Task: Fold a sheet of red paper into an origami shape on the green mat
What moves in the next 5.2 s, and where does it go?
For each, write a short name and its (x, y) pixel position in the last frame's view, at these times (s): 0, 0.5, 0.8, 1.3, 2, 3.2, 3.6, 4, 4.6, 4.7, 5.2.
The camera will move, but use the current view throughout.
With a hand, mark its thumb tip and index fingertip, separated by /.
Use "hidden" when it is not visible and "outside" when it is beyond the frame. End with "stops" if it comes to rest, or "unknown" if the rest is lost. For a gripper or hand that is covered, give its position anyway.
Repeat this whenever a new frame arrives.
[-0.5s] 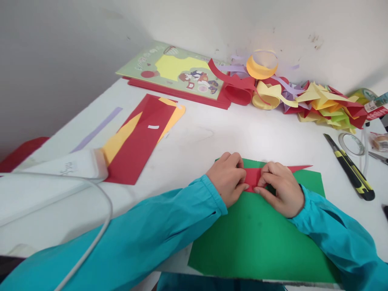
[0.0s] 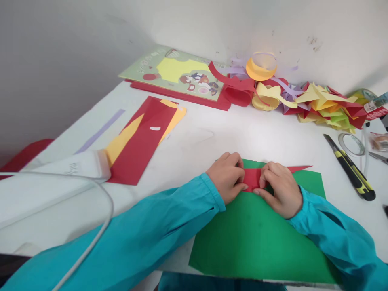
folded red origami paper: (258, 179) (259, 178) (259, 177) (258, 177) (258, 177) (258, 177) (258, 177) (258, 177) (259, 178) (260, 178) (274, 179)
left hand: (245, 186)/(238, 187) (241, 181)/(242, 181) (248, 208)/(253, 197) (251, 220)/(252, 203) (254, 229)/(257, 209) (260, 235)/(253, 204) (255, 233)/(246, 201) (257, 223)/(255, 189) (246, 203)/(247, 190) (245, 199)/(246, 192) (255, 177)/(256, 175)
right hand: (254, 187)/(262, 188) (254, 187)/(263, 189) (254, 187)/(262, 189) (254, 185)/(262, 189) (255, 185)/(261, 189) (254, 185)/(261, 188) (256, 186)/(264, 189) (257, 185)/(266, 188) (254, 190)/(263, 188) (254, 191)/(263, 188) (309, 163)/(302, 169)

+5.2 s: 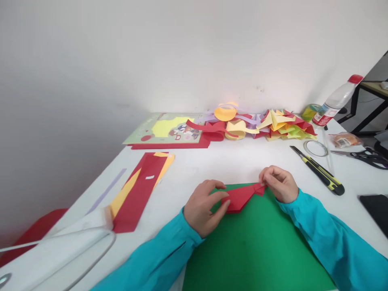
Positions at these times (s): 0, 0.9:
folded red origami paper: (242, 196) (249, 161)
left hand: (227, 199)/(230, 196) (214, 136)/(236, 146)
right hand: (263, 176)/(264, 182) (273, 170)/(269, 168)

